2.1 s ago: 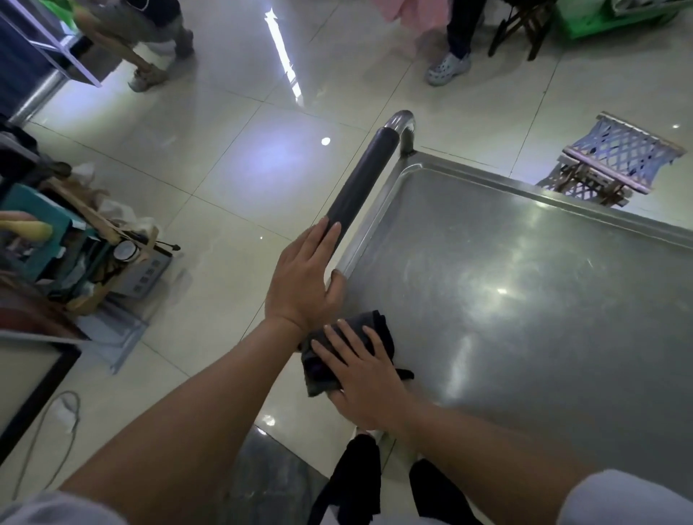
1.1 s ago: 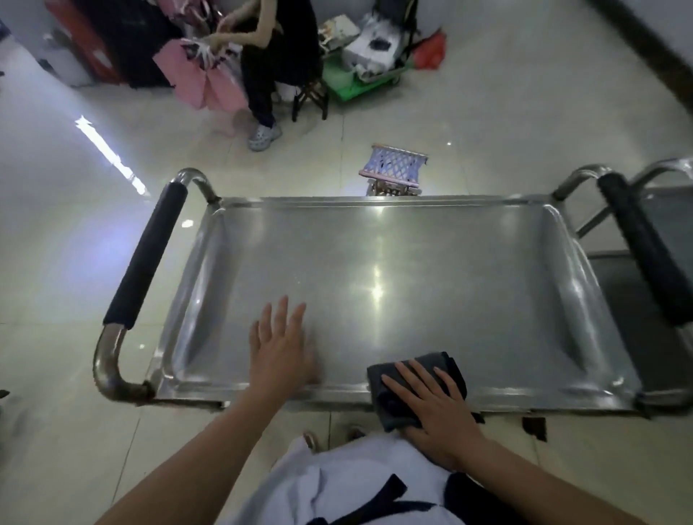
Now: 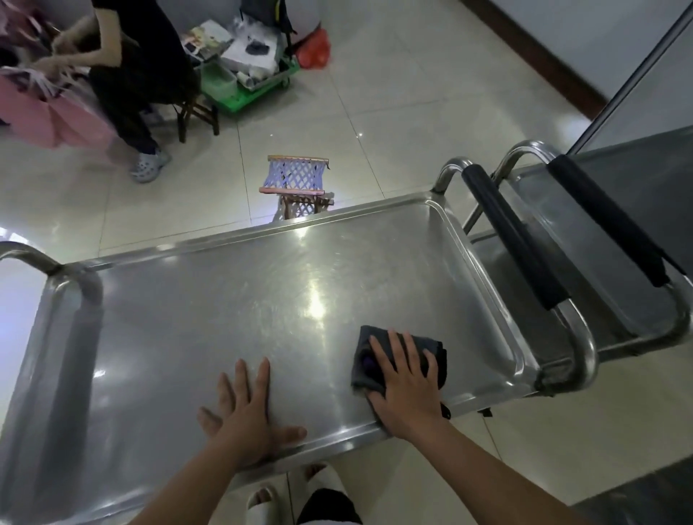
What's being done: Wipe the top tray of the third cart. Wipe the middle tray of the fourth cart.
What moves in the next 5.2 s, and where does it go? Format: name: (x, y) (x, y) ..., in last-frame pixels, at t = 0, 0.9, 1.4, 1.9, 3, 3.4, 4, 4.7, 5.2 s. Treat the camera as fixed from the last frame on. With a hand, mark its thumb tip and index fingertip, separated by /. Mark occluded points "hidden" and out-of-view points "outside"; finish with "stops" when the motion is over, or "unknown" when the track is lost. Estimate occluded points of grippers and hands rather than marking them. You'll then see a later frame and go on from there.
dark gray folded cloth: (400, 363) (239, 444) outside outside outside outside (78, 160) (116, 192) (188, 188)
left hand: (308, 430)/(263, 361) (163, 482)/(168, 451) outside outside outside outside (67, 86)/(74, 90) (188, 115)/(191, 120) (269, 144)/(269, 151)
right hand: (368, 393)/(375, 342) (241, 446)/(210, 445) outside outside outside outside (86, 138)/(106, 157) (110, 180)/(135, 212) (189, 192)/(201, 199)

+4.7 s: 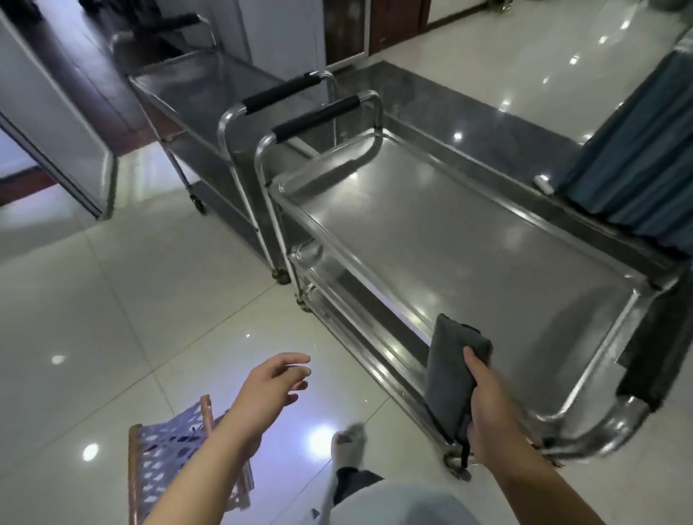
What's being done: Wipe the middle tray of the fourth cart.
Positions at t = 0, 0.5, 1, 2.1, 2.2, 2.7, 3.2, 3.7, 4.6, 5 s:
dark gray folded cloth: (455, 377) (403, 298) (345, 353) (329, 390) (323, 399) (406, 429) (461, 402) (376, 331) (449, 406) (364, 316)
left hand: (306, 370)/(312, 363) (297, 276)/(306, 273) (296, 277)/(303, 278) (310, 333)/(328, 312) (300, 331)/(318, 310) (320, 335)/(337, 311) (344, 324)/(355, 294) (342, 328)/(354, 296) (339, 327)/(352, 298) (337, 327)/(351, 297)
right hand: (461, 345)/(452, 353) (413, 277)/(407, 276) (367, 340)/(370, 341) (339, 390)/(340, 378) (334, 398)/(333, 385) (414, 416)/(424, 420) (463, 400)/(473, 400) (360, 324)/(374, 317) (439, 381)/(462, 389) (349, 308)/(364, 297)

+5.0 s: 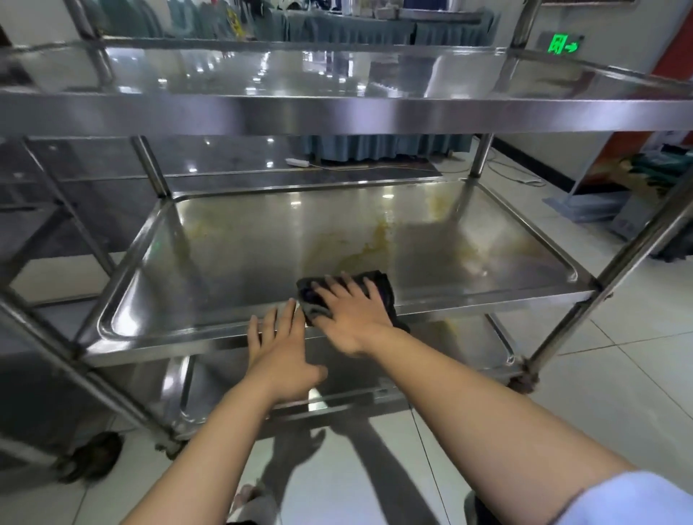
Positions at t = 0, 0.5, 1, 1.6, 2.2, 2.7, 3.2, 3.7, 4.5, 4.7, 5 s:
dark gray folded cloth: (346, 299) (486, 285) (294, 288) (371, 285) (253, 278) (154, 302) (224, 311) (153, 319) (325, 264) (327, 275) (257, 284)
left hand: (326, 363)/(298, 299) (226, 375)/(185, 319) (225, 401)/(167, 329) (214, 392)/(178, 323) (190, 404)/(123, 336) (182, 408)/(127, 342) (157, 369)/(124, 327) (28, 318)/(4, 307) (38, 321)/outside (156, 300)/(124, 264) (212, 312)/(195, 295)
right hand: (315, 311)/(316, 280) (449, 286)/(465, 267) (256, 298)/(266, 269) (345, 300)/(341, 267) (206, 286)/(225, 256) (113, 324)/(122, 299) (194, 334)/(199, 304) (110, 348)/(109, 314) (290, 268)/(304, 245) (286, 274)/(300, 250) (222, 306)/(217, 274)

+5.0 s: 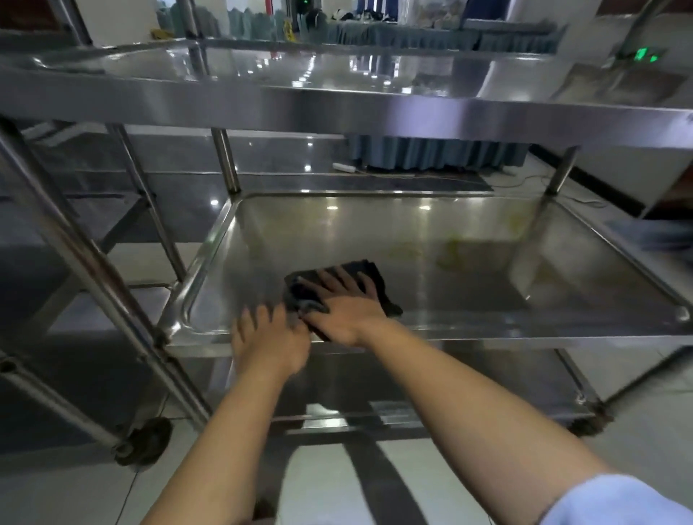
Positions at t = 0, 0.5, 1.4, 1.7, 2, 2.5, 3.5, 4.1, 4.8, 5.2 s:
dark gray folded cloth: (338, 290) (535, 283) (394, 298) (384, 298) (384, 302) (503, 294) (582, 288) (609, 310) (525, 321) (617, 341)
left hand: (295, 315)/(276, 295) (299, 321)/(285, 299) (405, 308)/(384, 280) (440, 290)/(397, 269) (433, 298)/(401, 272) (563, 301)/(524, 271) (619, 281)/(588, 258) (643, 311)/(622, 286) (564, 333)/(535, 298) (661, 363)/(645, 322)
right hand: (304, 310)/(299, 276) (495, 277)/(507, 257) (524, 333)/(523, 315) (593, 310)/(594, 304) (660, 335)/(655, 350) (617, 321)/(622, 305) (586, 381)/(585, 328) (588, 386)/(582, 327) outside outside

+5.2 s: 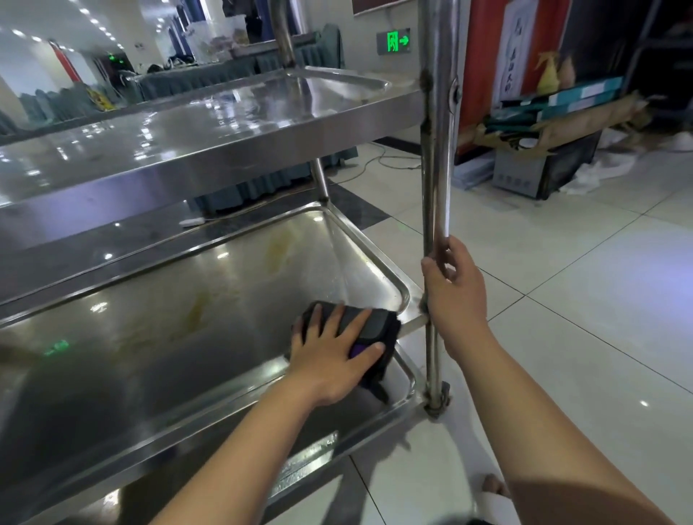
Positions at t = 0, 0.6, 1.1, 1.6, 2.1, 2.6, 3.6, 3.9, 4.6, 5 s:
dark gray folded cloth: (346, 338) (371, 267) (373, 283) (327, 359) (171, 427) (179, 409) (263, 315) (212, 330) (61, 426) (134, 401)
left hand: (379, 343)/(369, 304) (391, 251)/(387, 233) (396, 271)/(396, 252) (356, 351)/(345, 316) (189, 401)/(182, 375) (214, 400)/(198, 365) (285, 303)/(274, 282) (237, 316)/(225, 295) (98, 401)/(81, 379) (163, 378)/(147, 355)
right hand: (422, 255)/(430, 235) (423, 259)/(428, 234) (422, 263)/(430, 241) (408, 285)/(433, 247) (295, 356)/(299, 324) (293, 363)/(298, 329) (293, 357)/(305, 324) (289, 359)/(304, 325) (277, 368)/(284, 341) (215, 391)/(226, 351)

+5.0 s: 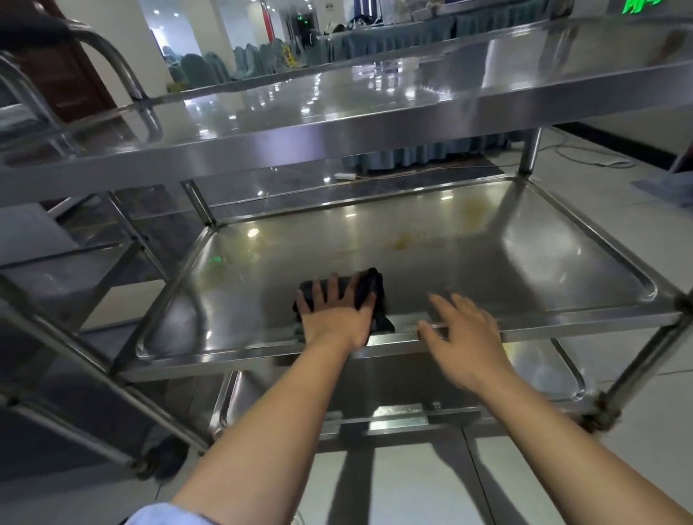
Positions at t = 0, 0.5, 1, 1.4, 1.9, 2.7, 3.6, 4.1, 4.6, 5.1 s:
dark gray folded cloth: (342, 303) (391, 305) (335, 276) (221, 293) (286, 268) (300, 278) (346, 265) (478, 284) (329, 275) (536, 252)
left hand: (370, 293)/(355, 271) (421, 300)/(404, 273) (360, 270)/(351, 250) (250, 286)/(239, 272) (311, 256)/(295, 246) (325, 271)/(313, 251) (371, 248)/(347, 243) (513, 284)/(495, 258) (358, 262)/(335, 253) (577, 245)/(553, 226)
right hand: (421, 319)/(428, 290) (453, 292)/(454, 275) (433, 293)/(450, 273) (424, 296)/(441, 277) (421, 299)/(434, 277) (394, 322)/(418, 290) (528, 310)/(535, 282) (517, 309)/(553, 285) (515, 312)/(551, 286) (518, 338)/(555, 280)

